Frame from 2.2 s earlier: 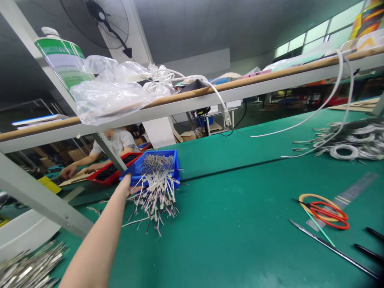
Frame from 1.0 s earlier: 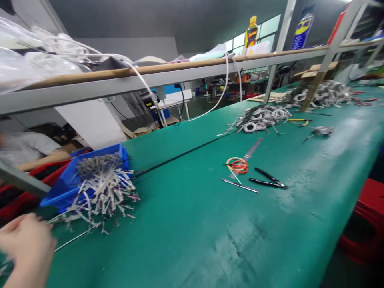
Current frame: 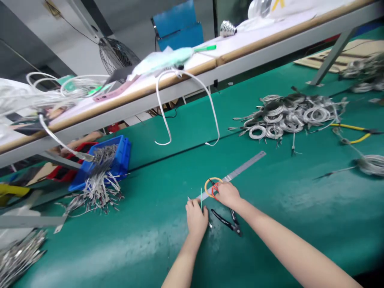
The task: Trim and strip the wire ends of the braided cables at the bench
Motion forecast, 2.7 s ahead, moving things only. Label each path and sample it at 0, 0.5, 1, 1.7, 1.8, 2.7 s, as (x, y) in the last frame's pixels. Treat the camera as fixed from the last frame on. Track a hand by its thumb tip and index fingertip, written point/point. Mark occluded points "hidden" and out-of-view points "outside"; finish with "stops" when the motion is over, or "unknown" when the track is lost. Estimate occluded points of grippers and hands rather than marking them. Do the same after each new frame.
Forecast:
orange scissors with yellow loop: (214, 189) (216, 190) (227, 185) (234, 208) (232, 212) (228, 21)
black wire cutters: (230, 222) (230, 222) (230, 222) (226, 227) (224, 231) (235, 35)
metal tweezers: (201, 214) (201, 214) (203, 216) (205, 218) (199, 224) hidden
thin mint-green stick: (201, 200) (189, 203) (202, 208) (203, 219) (197, 228) hidden
left hand: (206, 205)/(202, 201) (197, 207)/(193, 206) (202, 213)/(200, 214) (210, 224)/(208, 227) (205, 226)/(204, 231) unknown
right hand: (216, 192)/(218, 189) (215, 192)/(217, 188) (224, 189)/(226, 185) (228, 213)/(232, 209) (227, 214)/(230, 212) (220, 14)/(225, 19)

